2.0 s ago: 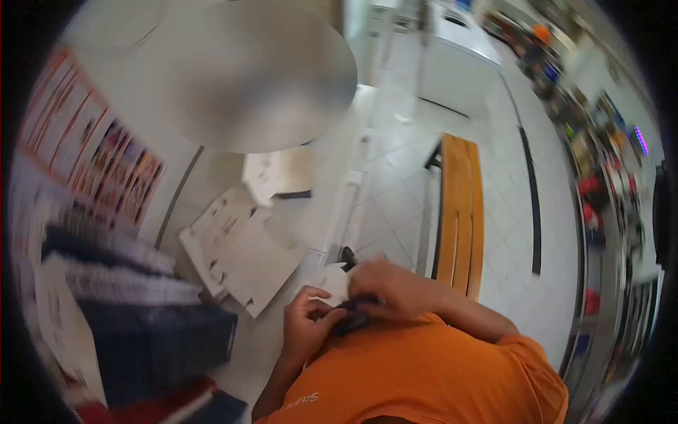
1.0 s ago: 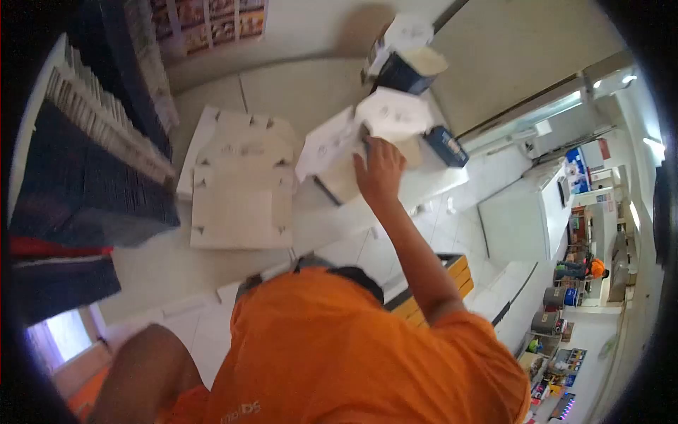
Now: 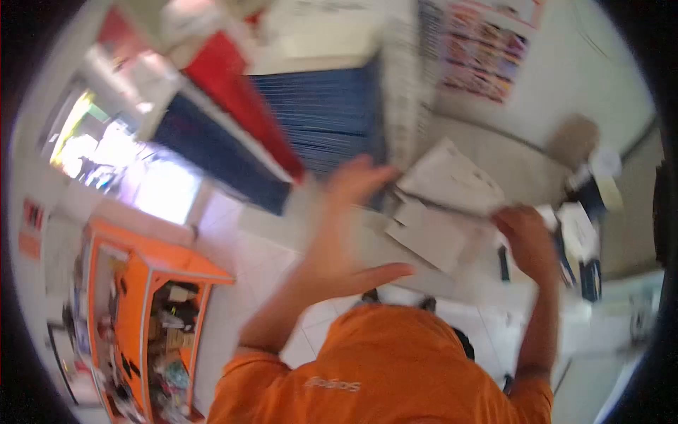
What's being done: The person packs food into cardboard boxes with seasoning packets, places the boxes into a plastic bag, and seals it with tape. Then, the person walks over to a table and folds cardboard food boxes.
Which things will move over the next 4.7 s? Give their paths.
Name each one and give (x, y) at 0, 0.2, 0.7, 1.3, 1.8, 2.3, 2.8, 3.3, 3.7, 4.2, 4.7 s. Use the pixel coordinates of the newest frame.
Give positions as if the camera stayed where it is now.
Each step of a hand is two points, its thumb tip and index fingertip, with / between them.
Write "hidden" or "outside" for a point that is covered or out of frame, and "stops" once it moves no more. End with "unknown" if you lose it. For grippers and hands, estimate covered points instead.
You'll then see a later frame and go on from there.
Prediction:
navy and white cardboard food box: (450, 182) (471, 223) (421, 226) (423, 235) (434, 254) (368, 309) (402, 261) (365, 267) (363, 248) (363, 313) (431, 280)
left hand: (399, 262)/(428, 236) (409, 249)/(419, 220) (404, 217)/(413, 214) (424, 229)/(435, 222) (423, 273)/(426, 266) (368, 314)/(362, 308) (368, 332)/(378, 322) (373, 261)/(379, 247) (380, 264)/(391, 257) (357, 298)/(367, 270) (384, 258)/(381, 232)
right hand: (500, 228)/(500, 222) (516, 207)/(510, 185) (404, 278)/(410, 263) (438, 250)/(442, 247) (418, 258)/(448, 231) (393, 308)/(398, 306) (450, 253)/(463, 233) (373, 295)/(386, 261) (381, 271)/(391, 246) (366, 313)/(368, 294) (445, 305)/(459, 282)

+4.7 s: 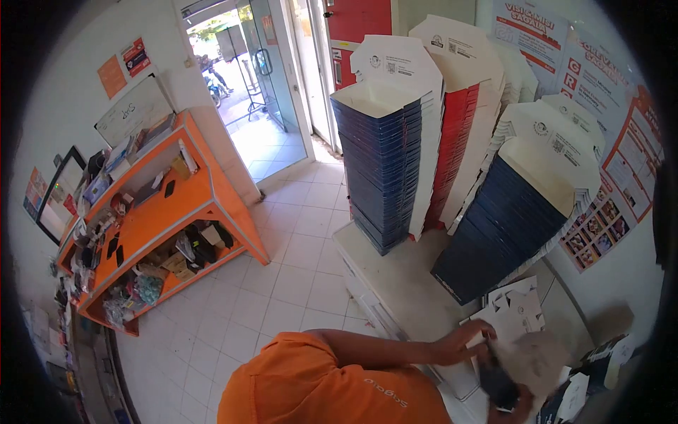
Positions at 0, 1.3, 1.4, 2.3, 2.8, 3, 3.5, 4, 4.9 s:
navy and white cardboard food box: (509, 376) (560, 355) stops
navy and white cardboard food box: (509, 320) (486, 356) (489, 355) (495, 361) (506, 361) (501, 355) (492, 350) (496, 354) (471, 380)
left hand: (485, 347)/(496, 328) (509, 337)/(504, 341) (506, 339)/(501, 337) (488, 379)/(492, 375) (493, 347)/(499, 334) (494, 339)/(495, 325) (495, 354)/(500, 346) (487, 361)/(494, 356) (461, 380)/(485, 356)
right hand: (497, 398)/(518, 386) (499, 379)/(505, 368) (485, 383)/(492, 369) (478, 393)/(497, 381) (524, 386)/(523, 383) (516, 383)/(530, 381) (491, 381)/(501, 364) (486, 387)/(509, 375) (460, 386)/(476, 370)

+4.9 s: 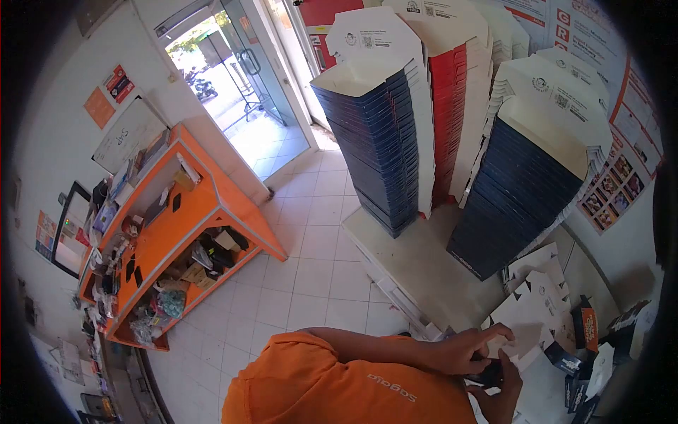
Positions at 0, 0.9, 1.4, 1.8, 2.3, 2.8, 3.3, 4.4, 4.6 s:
navy and white cardboard food box: (494, 366) (538, 323) (545, 344) (532, 402) hidden (610, 377) stops
navy and white cardboard food box: hidden hidden (554, 323) (554, 323) (554, 323) (540, 332) (545, 346) (465, 354) (472, 316)
left hand: (483, 367)/(507, 339) (546, 315)/(546, 310) (549, 372)/(549, 365) (542, 408)/(543, 402) (540, 372)/(554, 344) (548, 329)/(544, 331) (553, 349)/(555, 350) (456, 348)/(463, 321) (444, 302)/(424, 273)
right hand: (483, 373)/(499, 355) (549, 354)/(559, 337) (555, 369)/(571, 362) (547, 408)/(554, 401) unknown

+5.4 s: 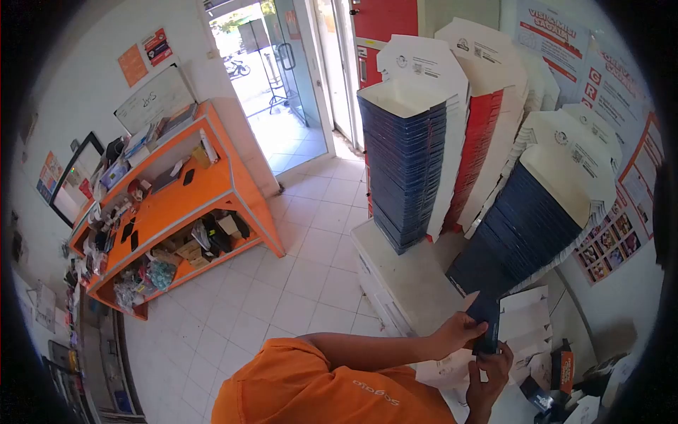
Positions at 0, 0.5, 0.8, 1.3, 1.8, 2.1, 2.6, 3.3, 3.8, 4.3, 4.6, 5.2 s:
navy and white cardboard food box: (479, 334) (474, 380) (456, 397) (544, 410) (577, 422) stops
navy and white cardboard food box: (527, 326) (527, 326) (527, 326) (527, 326) (527, 326) (526, 345) (518, 339) (488, 370) (279, 401) (278, 396) (278, 345) (272, 321)
left hand: (486, 331)/(488, 329) (470, 378)/(468, 371) (468, 392)/(469, 387) (526, 345)/(531, 331) (497, 348)/(503, 345) (504, 355)/(504, 349) (486, 331)/(495, 329) (467, 386)/(479, 390) (291, 400)/(285, 403) (279, 373)/(275, 378) (286, 355)/(280, 362) (277, 332)/(273, 356)
right hand: (475, 362)/(479, 366) (492, 372)/(507, 361) (468, 404)/(478, 387) outside (577, 415)/(587, 412) outside outside (369, 403)/(378, 414) (261, 369)/(252, 392) (282, 368)/(265, 383) (262, 338)/(249, 353) (285, 311)/(268, 331)

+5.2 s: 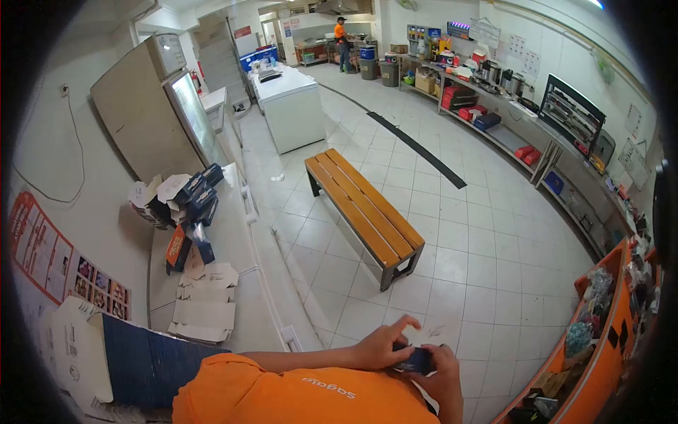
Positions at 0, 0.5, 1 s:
navy and white cardboard food box: (417, 358) (443, 317) (435, 323)
left hand: (412, 349)/(414, 321) (426, 316)/(431, 315) (438, 315)/(440, 317)
right hand: (408, 372)/(424, 347) (432, 356)/(447, 353) (438, 346)/(446, 348)

